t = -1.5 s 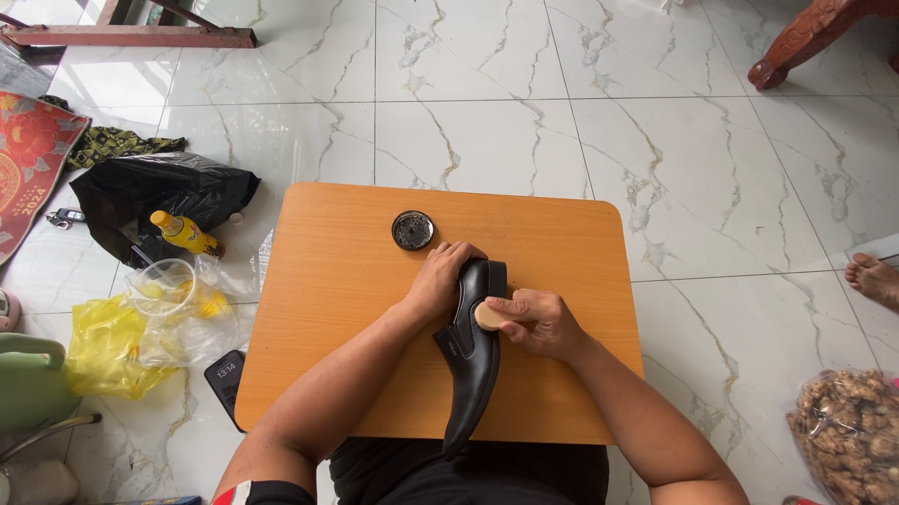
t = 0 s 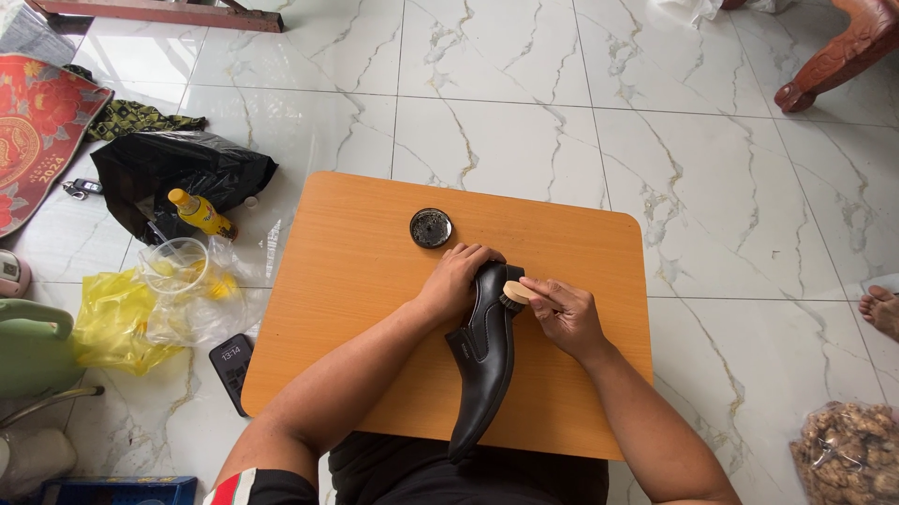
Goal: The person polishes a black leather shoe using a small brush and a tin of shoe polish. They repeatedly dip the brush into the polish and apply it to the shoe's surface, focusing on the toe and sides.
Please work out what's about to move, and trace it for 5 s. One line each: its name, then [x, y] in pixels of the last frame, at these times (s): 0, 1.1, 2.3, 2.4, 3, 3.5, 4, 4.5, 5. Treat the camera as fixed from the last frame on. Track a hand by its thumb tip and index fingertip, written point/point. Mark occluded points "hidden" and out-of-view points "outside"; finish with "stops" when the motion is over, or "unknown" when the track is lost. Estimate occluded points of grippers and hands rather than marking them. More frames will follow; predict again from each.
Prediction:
small wooden shoe brush: [521, 293] [527, 280] [516, 310] [514, 318] [538, 256] [478, 86] [489, 155] [502, 257] [516, 303]
right hand: [531, 298]/[518, 278] [542, 290]/[528, 268] [519, 325]/[512, 288] [517, 334]/[507, 297] [542, 265]/[537, 243] [475, 77]/[499, 49] [477, 150]/[507, 108] [500, 260]/[504, 255] [515, 315]/[536, 312]

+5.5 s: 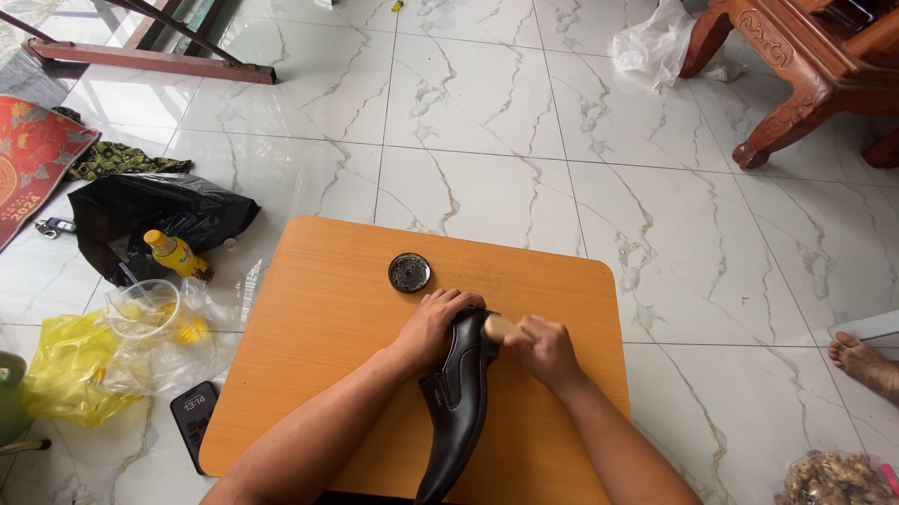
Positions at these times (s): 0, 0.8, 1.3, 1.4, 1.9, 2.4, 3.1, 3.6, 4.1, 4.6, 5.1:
small wooden shoe brush: [501, 330] [508, 281] [495, 232] [501, 255] [500, 330] [507, 326] [508, 321] [498, 362] [500, 355] [509, 318] [501, 341]
right hand: [506, 339]/[526, 346] [519, 283]/[541, 311] [502, 238]/[546, 256] [509, 259]/[541, 280] [511, 338]/[519, 345] [523, 327]/[528, 338] [530, 315]/[532, 340] [510, 346]/[519, 364] [512, 340]/[520, 354] [528, 311]/[531, 335] [521, 332]/[524, 348]

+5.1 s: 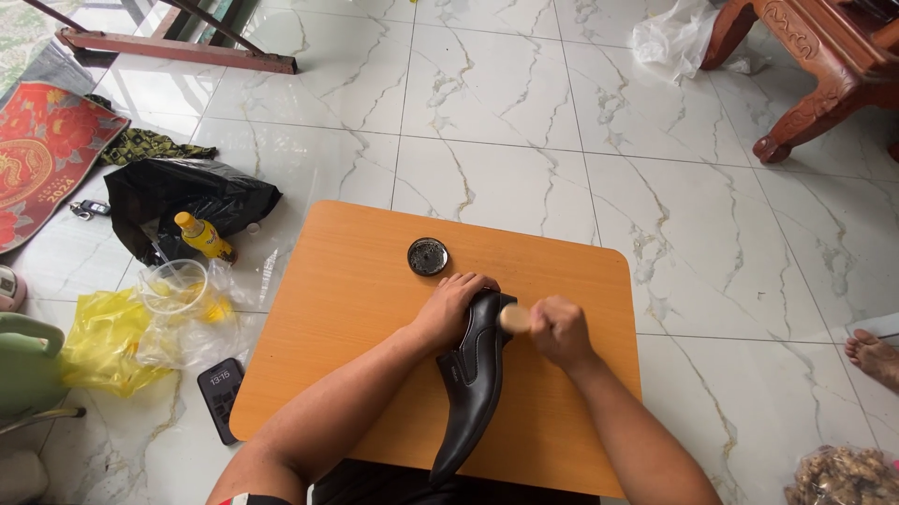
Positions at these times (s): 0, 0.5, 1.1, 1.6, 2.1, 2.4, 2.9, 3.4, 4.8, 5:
small wooden shoe brush: [517, 320] [512, 337] [517, 308] [514, 327] [516, 329] [513, 339] [513, 348] [516, 321] stops
right hand: [537, 311]/[539, 328] [527, 324]/[532, 341] [537, 301]/[539, 320] [529, 316]/[534, 335] [529, 313]/[534, 331] [532, 326]/[528, 343] [521, 331]/[530, 349] [536, 315]/[536, 336] [540, 316]/[543, 338] [532, 305]/[536, 319]

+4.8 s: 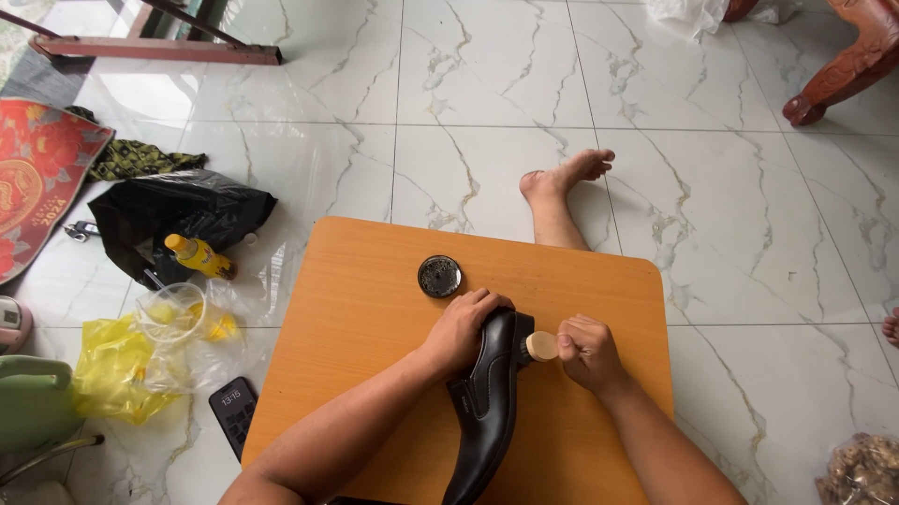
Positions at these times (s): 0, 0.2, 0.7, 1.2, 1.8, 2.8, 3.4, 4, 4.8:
small wooden shoe brush: [544, 345] [540, 339] [530, 319] [531, 316] [534, 318] [531, 319] [522, 345] [529, 326] [535, 313]
right hand: [563, 336]/[568, 355] [554, 324]/[558, 335] [542, 303]/[541, 309] [546, 301]/[548, 308] [554, 301]/[549, 312] [555, 306]/[547, 314] [540, 331]/[554, 350] [551, 318]/[551, 332] [558, 310]/[565, 333]

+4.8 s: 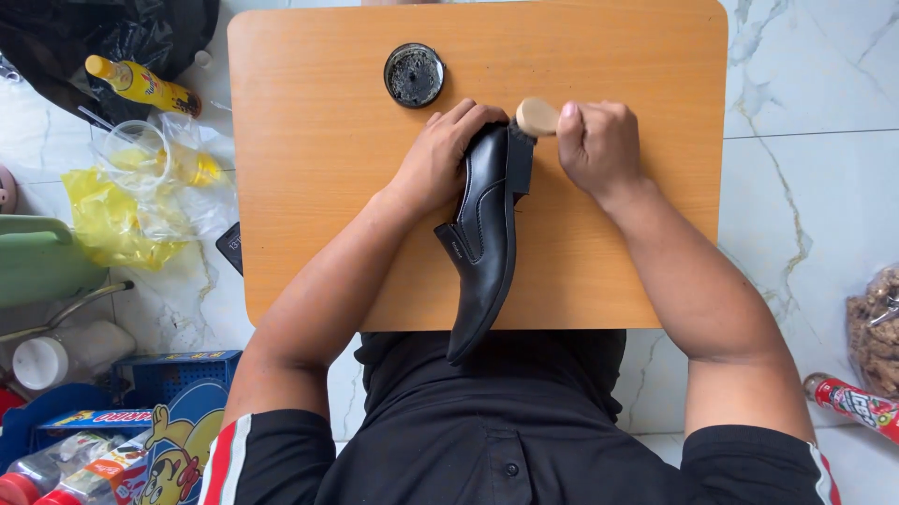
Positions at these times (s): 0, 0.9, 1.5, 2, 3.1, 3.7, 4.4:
black leather shoe: [483, 238] [482, 241] [478, 241] [453, 236] [469, 239] [469, 243] [478, 228]
small wooden shoe brush: [541, 119] [540, 138] [535, 111] [533, 142] [537, 161] [512, 208] [631, 81]
left hand: [484, 142]/[510, 117] [476, 153]/[498, 123] [484, 149]/[503, 117] [503, 160]/[506, 143] [491, 154]/[490, 128] [490, 152]/[494, 135] [478, 137]/[483, 127]
right hand: [572, 112]/[579, 145] [570, 112]/[574, 141] [561, 93]/[563, 139] [543, 172]/[528, 194] [527, 200]/[565, 185] [501, 238]/[546, 205] [608, 108]/[606, 96]

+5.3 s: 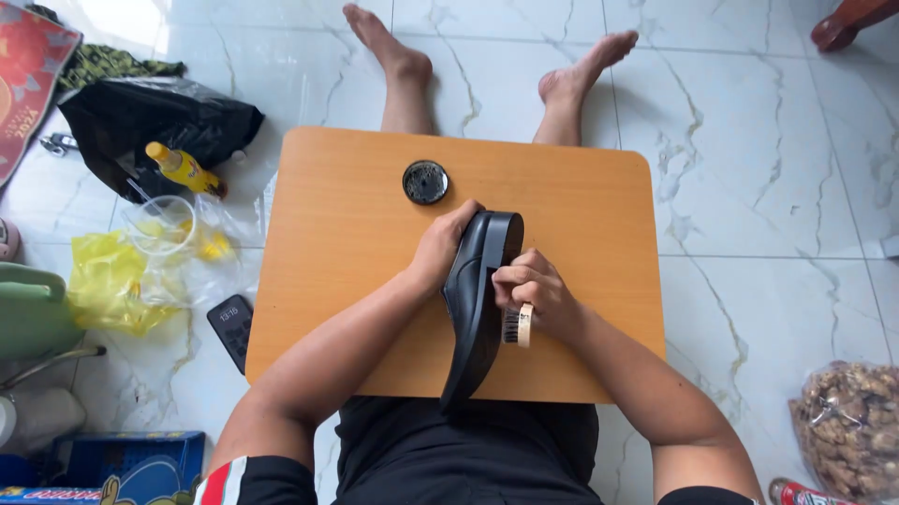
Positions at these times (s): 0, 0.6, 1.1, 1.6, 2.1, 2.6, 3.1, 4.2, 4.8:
black leather shoe: [476, 304] [476, 305] [468, 310] [507, 295] [501, 300] [503, 307] [503, 305] [501, 294] [498, 303]
small wooden shoe brush: [521, 323] [547, 246] [567, 242] [571, 225] [570, 238] [558, 242] [556, 214] [553, 218] [535, 216]
left hand: [477, 228]/[482, 217] [482, 242]/[479, 223] [482, 249]/[478, 221] [484, 222]/[484, 209] [479, 228]/[487, 213] [478, 231]/[486, 218] [480, 227]/[487, 216] [478, 228]/[487, 212] [478, 236]/[485, 218]
right hand: [494, 285]/[516, 302] [518, 251]/[531, 252] [554, 218]/[543, 206] [556, 197]/[565, 190] [542, 203]/[541, 175] [552, 210]/[537, 192] [556, 214]/[547, 198] [559, 194]/[546, 173] [549, 204]/[536, 195]

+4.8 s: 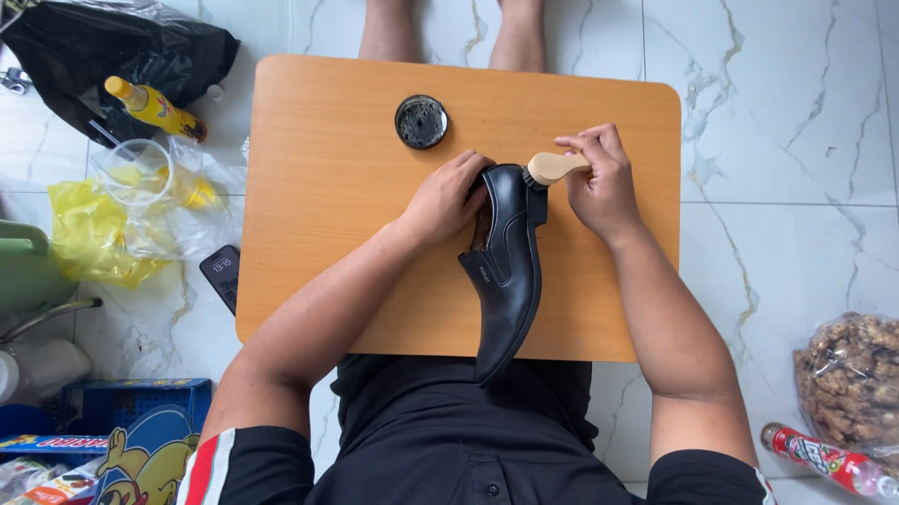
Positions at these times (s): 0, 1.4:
small wooden shoe brush: [552, 167] [529, 185]
right hand: [569, 153]/[555, 142] [541, 203]/[528, 176]

